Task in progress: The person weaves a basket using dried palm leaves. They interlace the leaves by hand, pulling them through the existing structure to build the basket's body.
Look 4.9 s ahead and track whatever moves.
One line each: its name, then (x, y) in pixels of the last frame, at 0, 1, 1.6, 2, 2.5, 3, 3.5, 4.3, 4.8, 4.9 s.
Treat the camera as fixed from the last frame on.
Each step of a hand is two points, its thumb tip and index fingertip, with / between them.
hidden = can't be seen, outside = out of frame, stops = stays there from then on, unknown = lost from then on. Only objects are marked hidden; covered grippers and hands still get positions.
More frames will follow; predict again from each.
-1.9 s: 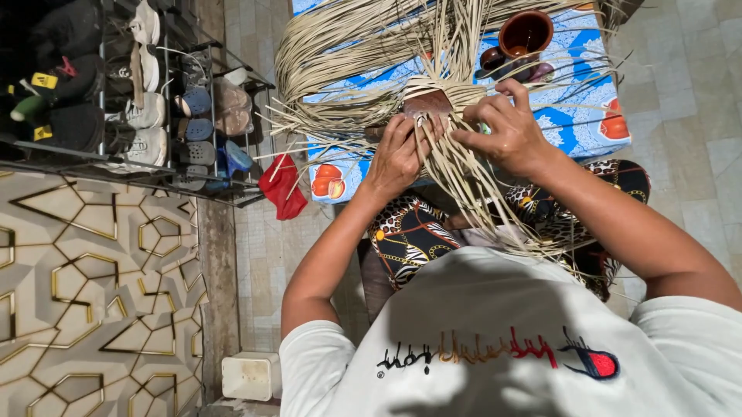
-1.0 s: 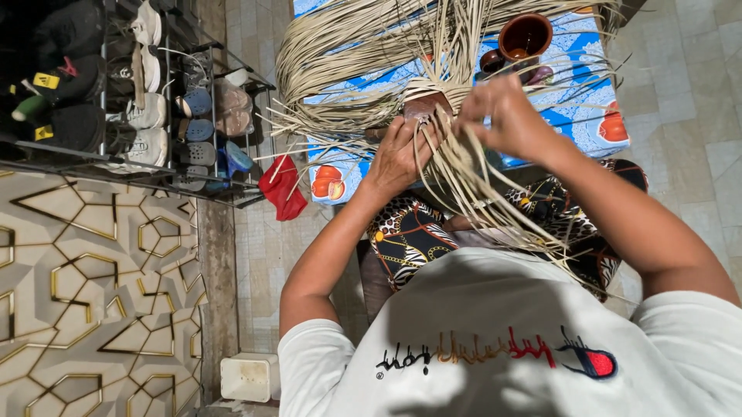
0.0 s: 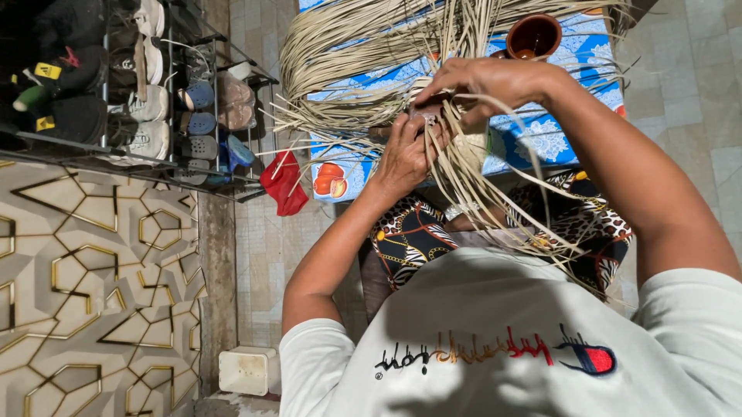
left hand: (436, 141)/(448, 128) (436, 139)/(461, 125) (433, 137)/(458, 124) (442, 134)/(460, 122) (422, 155)/(439, 140) (417, 134)/(414, 123) (415, 140)/(410, 136) (410, 137)/(406, 145) stops
right hand: (472, 125)/(418, 100) (517, 48)/(531, 62) (532, 90)/(517, 101) (495, 75)/(498, 93) (404, 81)/(392, 66) (475, 137)/(464, 126) (477, 142)/(464, 125) (455, 175)/(469, 108) (458, 156)/(473, 108) (453, 152)/(474, 109)

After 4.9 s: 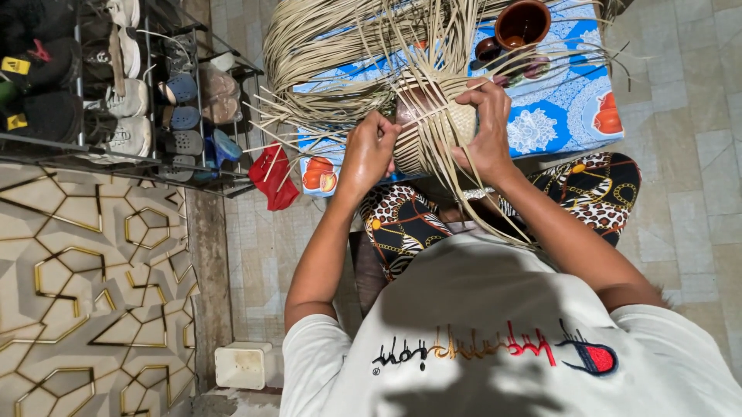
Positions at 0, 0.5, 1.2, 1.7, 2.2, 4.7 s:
partly woven palm leaf basket on a brown mold: (437, 123) (439, 124) (451, 133) (453, 140) (460, 140) (458, 127)
left hand: (399, 130)/(396, 139) (396, 135)/(398, 140) (403, 137)/(404, 145) (404, 140)/(410, 150) (412, 135)/(416, 148) (409, 133)/(412, 153)
right hand: (438, 145)/(459, 99) (432, 145)/(461, 106) (432, 109)/(417, 119) (405, 95)/(422, 100) (447, 93)/(453, 18) (638, 358)/(636, 365)

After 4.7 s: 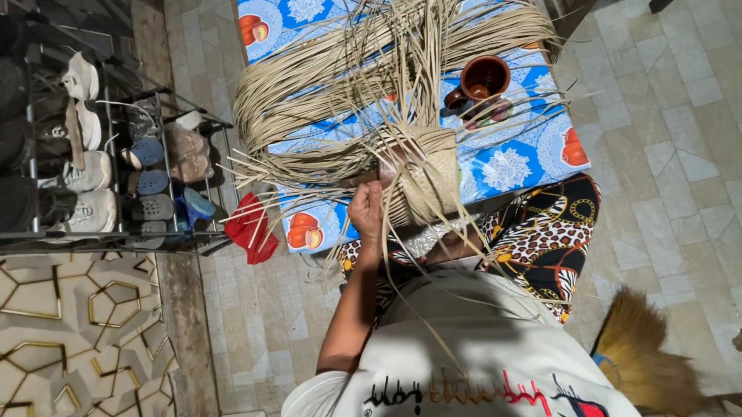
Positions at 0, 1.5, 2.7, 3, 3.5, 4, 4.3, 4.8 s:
left hand: (374, 183)/(379, 202) (386, 189)/(387, 208) stops
right hand: (624, 376)/(623, 383) (422, 193)/(407, 175) (429, 183)/(396, 118) (447, 182)/(411, 112) (444, 180)/(400, 131) (432, 178)/(377, 128) (427, 197)/(384, 171) (423, 158)/(419, 140)

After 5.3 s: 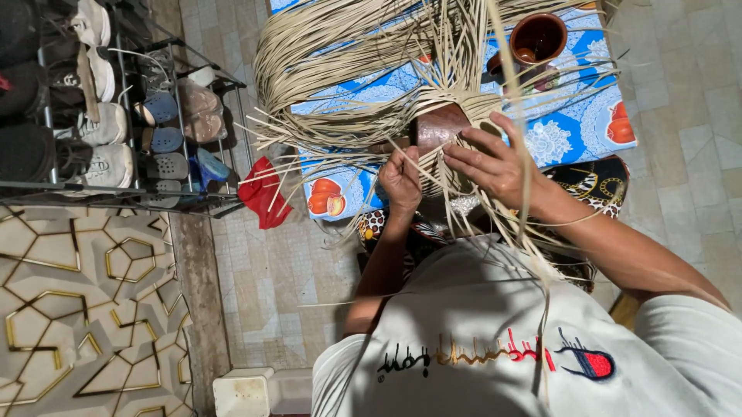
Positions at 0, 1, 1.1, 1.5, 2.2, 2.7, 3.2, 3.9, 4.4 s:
left hand: (411, 149)/(415, 168) (433, 164)/(445, 148) (431, 165)/(441, 150) (427, 170)/(436, 154) (432, 158)/(438, 148) (427, 163)/(441, 148) (424, 165)/(438, 150) (420, 167)/(433, 153) (425, 164)/(434, 152)
right hand: (453, 169)/(444, 161) (451, 167)/(443, 159) (454, 169)/(445, 161) (444, 154)/(441, 147) (462, 136)/(463, 134) (452, 107)/(440, 115) (456, 170)/(461, 156) (449, 160)/(461, 153) (459, 161)/(454, 140)

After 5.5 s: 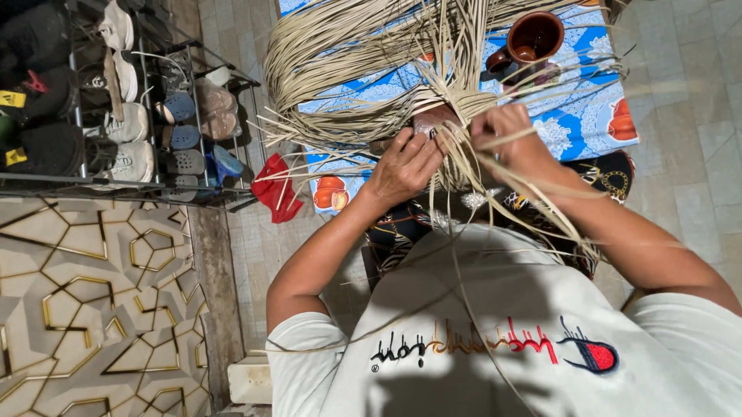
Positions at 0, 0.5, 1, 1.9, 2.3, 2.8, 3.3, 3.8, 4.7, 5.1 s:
left hand: (435, 154)/(448, 140) (437, 150)/(444, 146) (439, 154)/(447, 146) (436, 156)/(443, 146) (448, 157)/(442, 149) (443, 147)/(461, 130) (437, 148)/(468, 139) (427, 132)/(458, 102) (427, 136)/(433, 123) (427, 155)/(433, 142)
right hand: (471, 150)/(476, 148) (446, 108)/(445, 112) (483, 164)/(480, 155) (476, 155)/(484, 142) (448, 197)/(474, 130) (591, 135)/(584, 129) (536, 124)/(520, 128) (468, 141)/(468, 139) (497, 130)/(490, 122) (478, 138)/(470, 125)

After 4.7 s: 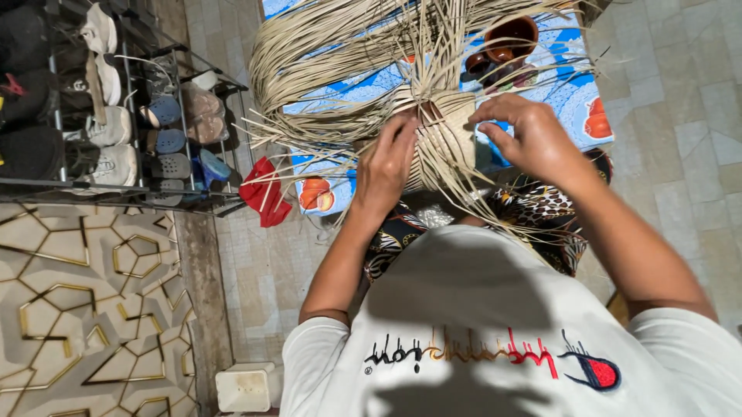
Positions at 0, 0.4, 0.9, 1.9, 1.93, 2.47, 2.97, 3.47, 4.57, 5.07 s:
partly woven palm leaf basket on a brown mold: (437, 139) (440, 138) (435, 142) (442, 153) (442, 154) (451, 152) stops
left hand: (411, 137)/(416, 124) (411, 155)/(417, 143) (402, 149)/(391, 138) (403, 157)/(407, 179) (404, 157)/(407, 179) (410, 156)/(409, 177) (406, 156)/(405, 178) (409, 154)/(407, 175) (417, 153)/(415, 173) (415, 152)/(413, 173)
right hand: (478, 129)/(471, 122) (461, 138)/(453, 126) (471, 152)/(452, 133) (448, 180)/(440, 149) (445, 173)/(436, 147) (402, 86)/(404, 87) (462, 86)/(482, 28) (406, 94)/(454, 107) (681, 173)/(718, 176) (490, 177)/(462, 103)

